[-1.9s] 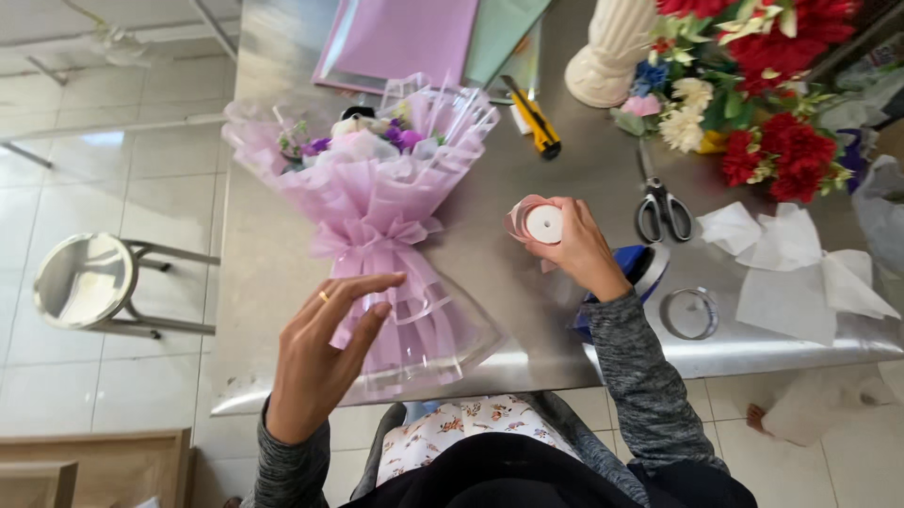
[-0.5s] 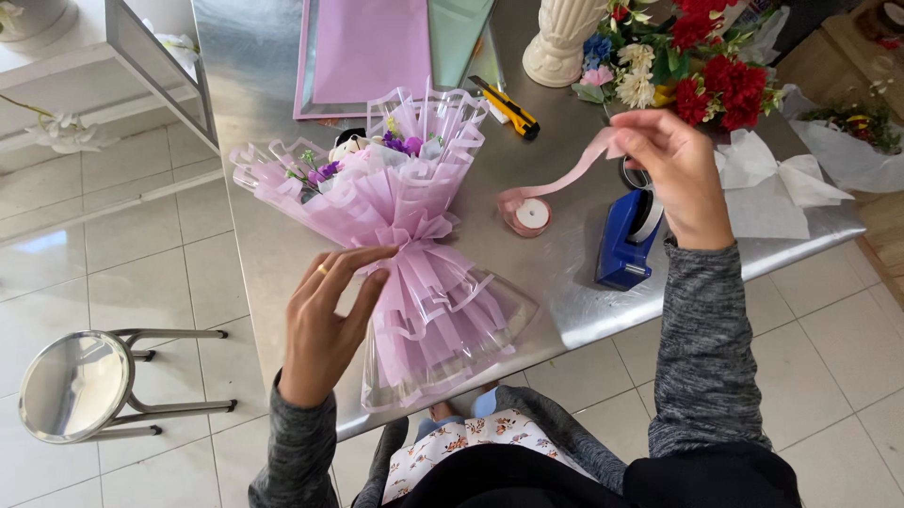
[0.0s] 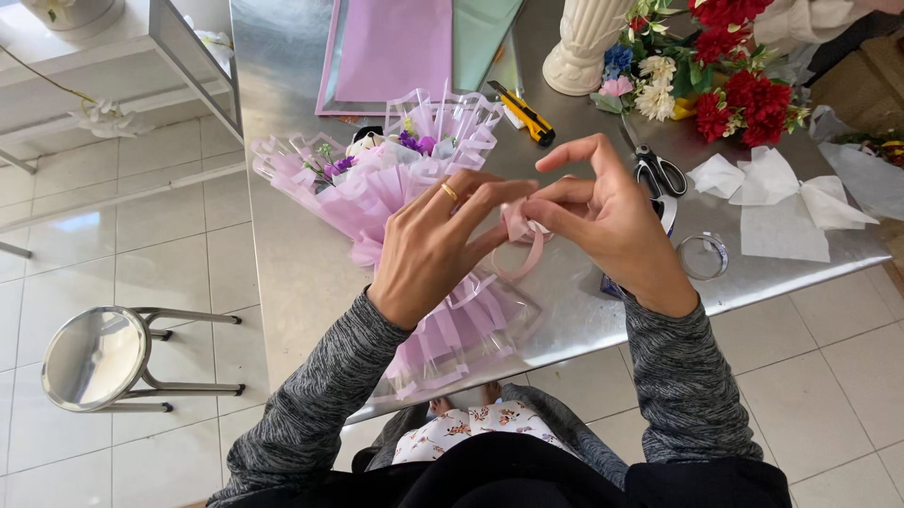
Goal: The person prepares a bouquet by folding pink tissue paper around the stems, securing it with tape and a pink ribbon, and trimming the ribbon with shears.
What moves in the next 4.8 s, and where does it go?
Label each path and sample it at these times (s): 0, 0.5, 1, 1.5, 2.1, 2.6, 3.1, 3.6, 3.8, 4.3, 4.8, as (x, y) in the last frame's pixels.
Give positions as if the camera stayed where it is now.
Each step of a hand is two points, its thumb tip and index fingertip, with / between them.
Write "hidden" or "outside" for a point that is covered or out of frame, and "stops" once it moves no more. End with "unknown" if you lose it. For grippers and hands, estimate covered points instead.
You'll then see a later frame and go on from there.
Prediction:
pink wrapped bouquet: (393, 219) (393, 219) (393, 219) (381, 239) (363, 228) (420, 216) (406, 247) (419, 263) stops
length of pink ribbon: (520, 223) (464, 200) (478, 332) (508, 370) (536, 391) (435, 328) (362, 283) (368, 294) (369, 292) (364, 305) (485, 261)
left hand: (519, 218)/(519, 188) (396, 171)/(393, 167) (403, 347)/(406, 346) (481, 401)/(478, 397) (495, 387)/(497, 389) (366, 240)/(364, 240) (342, 275)/(346, 277) (351, 296)/(352, 297) (345, 296)/(346, 296) (342, 312)/(342, 309) (281, 309)/(279, 309)
right hand: (526, 217)/(537, 168) (519, 225)/(514, 257) (475, 241)/(470, 240) (401, 251)/(395, 252) (376, 249)/(373, 249) (452, 221)/(445, 237) (422, 262)/(430, 263) (468, 265)/(475, 251) (495, 239)/(495, 233) (464, 245)/(467, 235) (548, 239)/(548, 233)

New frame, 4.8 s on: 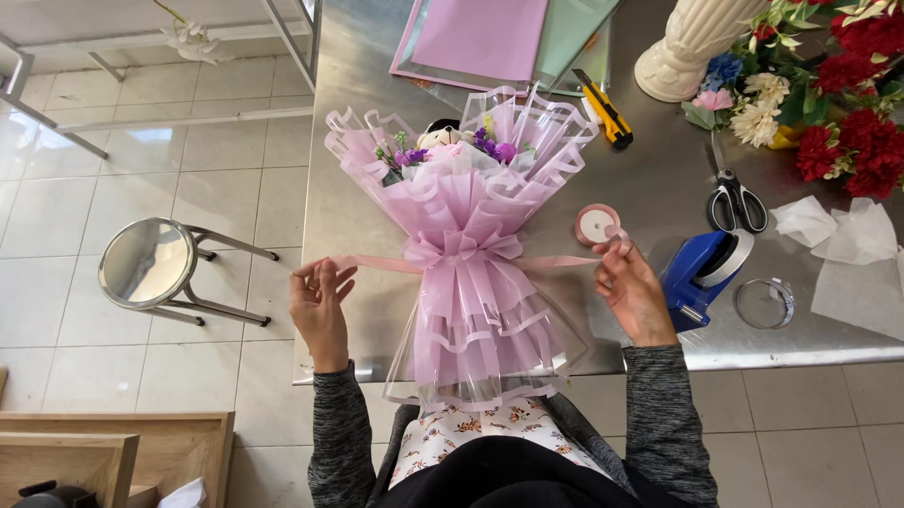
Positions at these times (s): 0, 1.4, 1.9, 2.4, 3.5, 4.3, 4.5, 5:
length of pink ribbon: (537, 261) (507, 215) (518, 171) (511, 145) (566, 172) (564, 198) (555, 192) (584, 188)
black-handled scissors: (729, 189) (729, 189) (729, 189) (729, 189) (729, 189) (729, 190) (728, 191) (809, 231)
left hand: (327, 263)/(325, 262) (502, 197)/(481, 191) (480, 208)/(494, 198) (461, 145)/(464, 157) (573, 126)/(550, 83) (556, 170)/(525, 125) (547, 162)/(514, 122) (592, 137)/(574, 104)
right hand: (608, 252)/(610, 246) (510, 249)/(491, 231) (520, 182)/(505, 174) (510, 191)/(496, 169) (574, 171)/(581, 134) (722, 215)/(749, 226) (718, 216)/(753, 213) (814, 273)/(793, 260)

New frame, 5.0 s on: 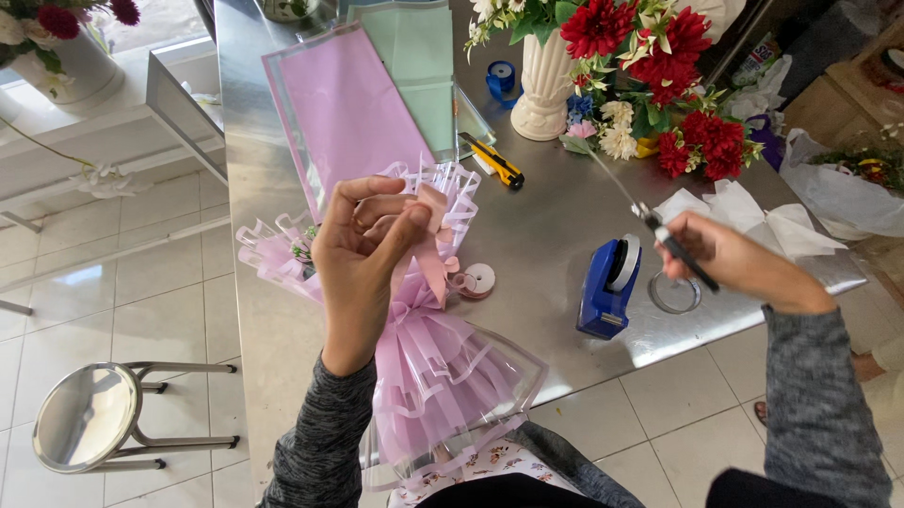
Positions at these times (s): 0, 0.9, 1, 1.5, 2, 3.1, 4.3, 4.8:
length of pink ribbon: (429, 254) (470, 252) (472, 252) (495, 257) (487, 268) (374, 294) (349, 273) (366, 268)
black-handled scissors: (657, 229) (555, 279) (557, 279) (572, 288) (578, 251) hidden hidden (485, 281)
left hand: (421, 214)/(400, 192) (476, 236)/(437, 185) (481, 234)/(438, 182) (508, 236)/(471, 187) (497, 243)/(464, 198) (352, 291)/(328, 258) (361, 294)/(374, 298) (354, 265)/(367, 291)
right hand: (668, 263)/(655, 255) (578, 343)/(574, 298) (578, 331)/(579, 299) (580, 334)/(599, 318) (570, 281)/(597, 293) (371, 314)/(377, 300) (308, 265)/(309, 216) (390, 272)/(396, 264)

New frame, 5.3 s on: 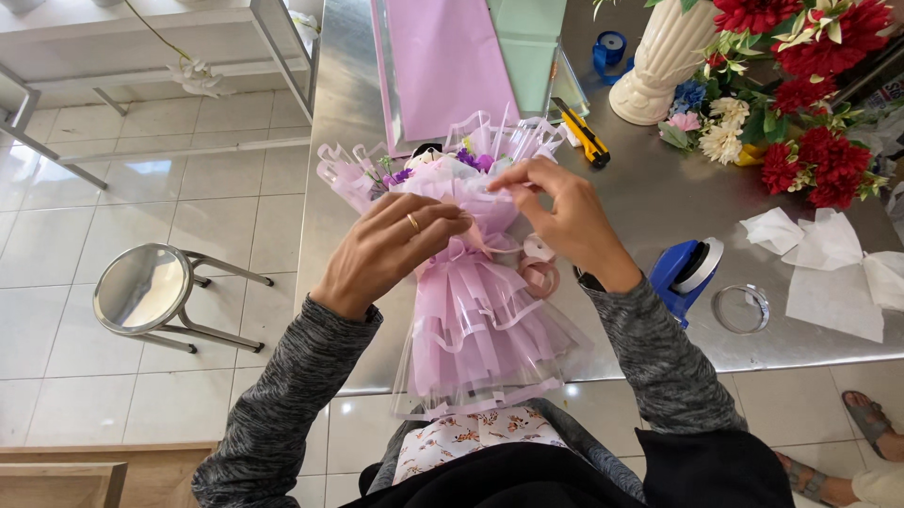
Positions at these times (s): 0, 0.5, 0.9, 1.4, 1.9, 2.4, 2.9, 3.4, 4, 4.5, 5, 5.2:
length of pink ribbon: (475, 233) (488, 251) (470, 219) (456, 267) (451, 280) (445, 274) (449, 267) (455, 270) (460, 272) (466, 271) (466, 264) (460, 265)
left hand: (456, 231)/(462, 228) (464, 227)/(474, 227) (409, 226)/(419, 229) (340, 290)/(338, 281) (339, 323)/(338, 317) (424, 294)/(411, 291) (418, 279)/(406, 280) (438, 288)/(430, 290) (455, 284)/(441, 285) (455, 283)/(445, 279) (442, 283)/(435, 277) (435, 277)/(431, 273)
right hand: (509, 200)/(488, 198) (479, 222)/(466, 223) (520, 208)/(525, 205) (596, 234)/(603, 236) (599, 269)/(605, 264) (478, 272)/(480, 262) (484, 261)/(489, 259) (490, 268)/(489, 270) (474, 266)/(486, 263) (479, 264)/(482, 264) (492, 257)/(496, 255) (490, 259)/(494, 258)

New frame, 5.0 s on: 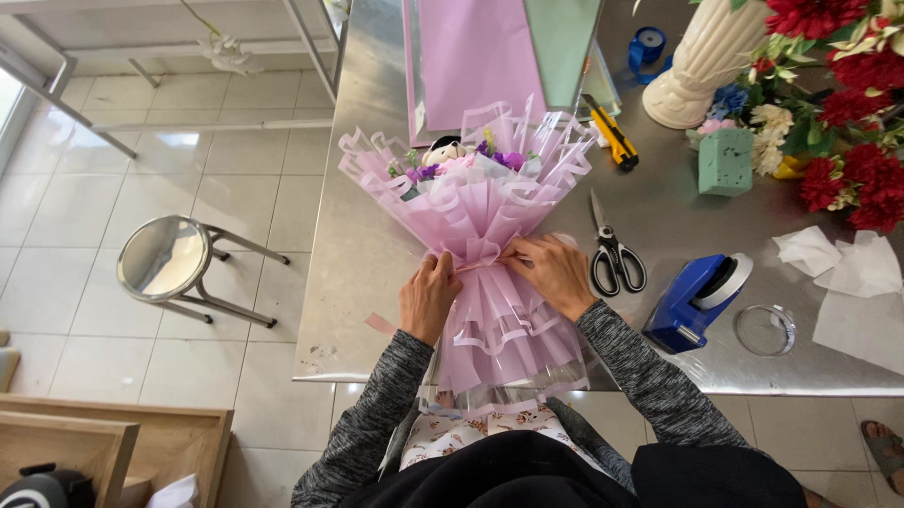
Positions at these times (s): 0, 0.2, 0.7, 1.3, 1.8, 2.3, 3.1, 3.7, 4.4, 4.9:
length of pink ribbon: (480, 264) (474, 264) (476, 268) (481, 264) (475, 264) (477, 265) (468, 285) (466, 271) (475, 276) (481, 277)
left hand: (453, 281)/(447, 274) (448, 274)/(443, 269) (458, 275)/(457, 273) (463, 270)/(453, 271) (456, 270)/(446, 271) (459, 271)/(448, 271) (457, 288)/(462, 288) (437, 295)/(435, 288) (447, 279)/(457, 273) (462, 278)/(473, 272)
right hand: (507, 259)/(511, 257) (505, 261)/(509, 260) (506, 263)/(502, 268) (512, 265)/(503, 268) (510, 267)/(491, 267) (510, 269)/(489, 274) (512, 272)/(487, 280) (511, 271)/(497, 282) (510, 272)/(500, 282) (508, 273)/(505, 282)

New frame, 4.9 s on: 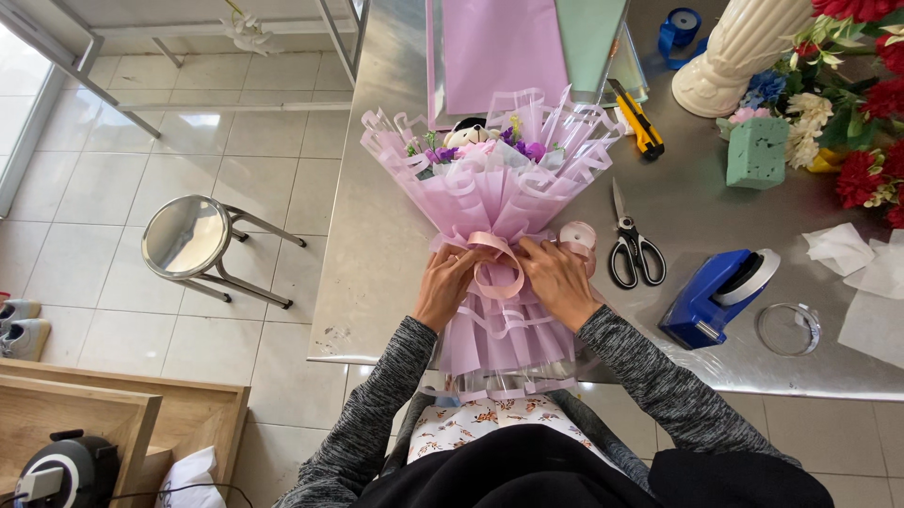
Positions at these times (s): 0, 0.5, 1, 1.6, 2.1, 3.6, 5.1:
left hand: (476, 263)/(488, 257) (481, 273)/(490, 273) (467, 261)/(472, 253) (483, 260)/(491, 255) (478, 266)/(487, 245) (492, 249)/(486, 246) (481, 252)/(487, 237)
right hand: (523, 259)/(519, 268) (522, 259)/(519, 265) (525, 256)/(514, 256) (521, 266)/(526, 272) (525, 263)/(525, 268) (521, 281)/(525, 264) (532, 256)/(530, 238)

